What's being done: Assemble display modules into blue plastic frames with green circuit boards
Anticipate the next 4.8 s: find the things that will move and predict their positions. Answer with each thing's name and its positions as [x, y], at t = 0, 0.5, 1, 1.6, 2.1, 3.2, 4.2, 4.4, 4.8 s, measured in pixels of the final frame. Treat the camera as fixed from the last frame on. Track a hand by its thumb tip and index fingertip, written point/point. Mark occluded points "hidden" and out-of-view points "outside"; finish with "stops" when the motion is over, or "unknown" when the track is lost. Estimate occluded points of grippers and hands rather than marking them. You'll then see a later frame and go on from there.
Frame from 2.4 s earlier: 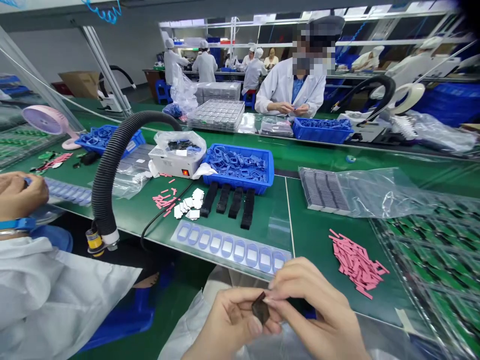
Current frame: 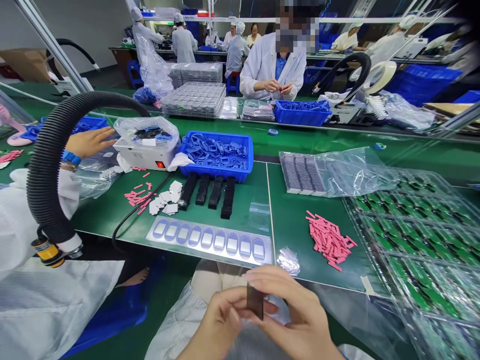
dark rectangular display panel: [255, 301] [243, 298] [251, 298] [263, 303] [306, 266] [287, 260] [286, 250] [289, 251] [291, 248]
blue plastic frame: hidden hidden hidden hidden hidden hidden hidden [259, 181] [254, 239]
left hand: [243, 315]/[269, 297] [242, 313]/[259, 293] [255, 311]/[272, 297] [271, 323]/[265, 292] [250, 277]/[245, 260] [254, 275]/[253, 282] [248, 147]/[242, 156] [256, 161]/[265, 190] [246, 215]/[273, 244]
right hand: [250, 313]/[247, 289] [262, 289]/[262, 299] [263, 281]/[258, 288] [271, 287]/[269, 296] [296, 256]/[299, 260] [299, 274]/[284, 256] [292, 255]/[283, 243] [293, 255]/[285, 244] [301, 246]/[293, 236]

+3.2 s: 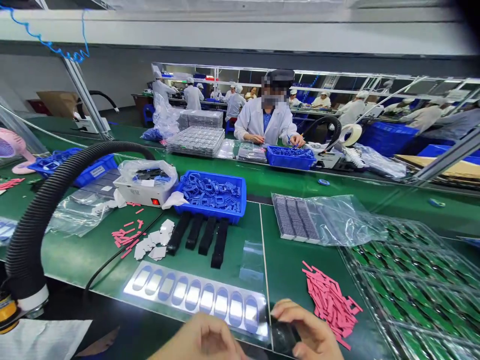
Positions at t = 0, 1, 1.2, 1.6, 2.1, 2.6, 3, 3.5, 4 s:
dark rectangular display panel: [283, 335] [283, 318] [285, 319] [287, 315] [284, 325] [278, 337] outside outside outside
blue plastic frame: hidden hidden [251, 234] [244, 305] outside outside outside outside outside
left hand: [243, 357]/outside [242, 193]/[237, 200] [248, 213]/[257, 244] [236, 272]/[266, 312] outside outside/[252, 357] outside outside/[250, 357] outside/[242, 348]
right hand: [297, 359]/[279, 329] [289, 327]/[279, 307] [290, 326]/[281, 308] [298, 315]/[290, 299] [273, 317]/[272, 302] [284, 349]/[279, 324] outside outside/[263, 343] outside/[247, 355]

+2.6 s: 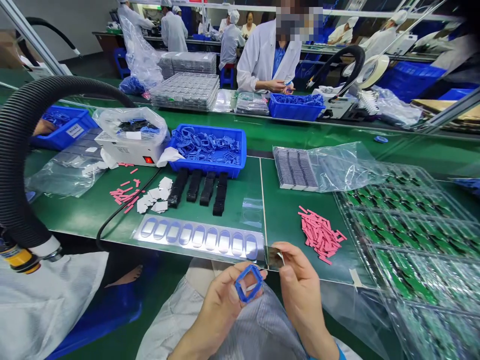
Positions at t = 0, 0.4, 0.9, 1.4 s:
dark rectangular display panel: [275, 259] [258, 290] [251, 289] [242, 283]
left hand: [235, 285]/[252, 273] [233, 280]/[247, 284] [234, 277]/[250, 273] [238, 292]/[243, 269]
right hand: [281, 266]/[276, 250] [268, 305]/[261, 277] [267, 307]/[262, 263] [252, 300]/[248, 272]

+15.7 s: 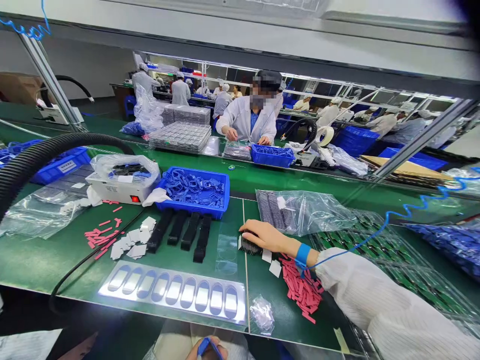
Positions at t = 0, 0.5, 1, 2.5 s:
small stack of display panels: [250, 244] [239, 242] [240, 244] [258, 242]
right hand: [244, 236]/[241, 232] [232, 260]/[229, 231] [234, 248]/[232, 240] [275, 273]/[278, 266]

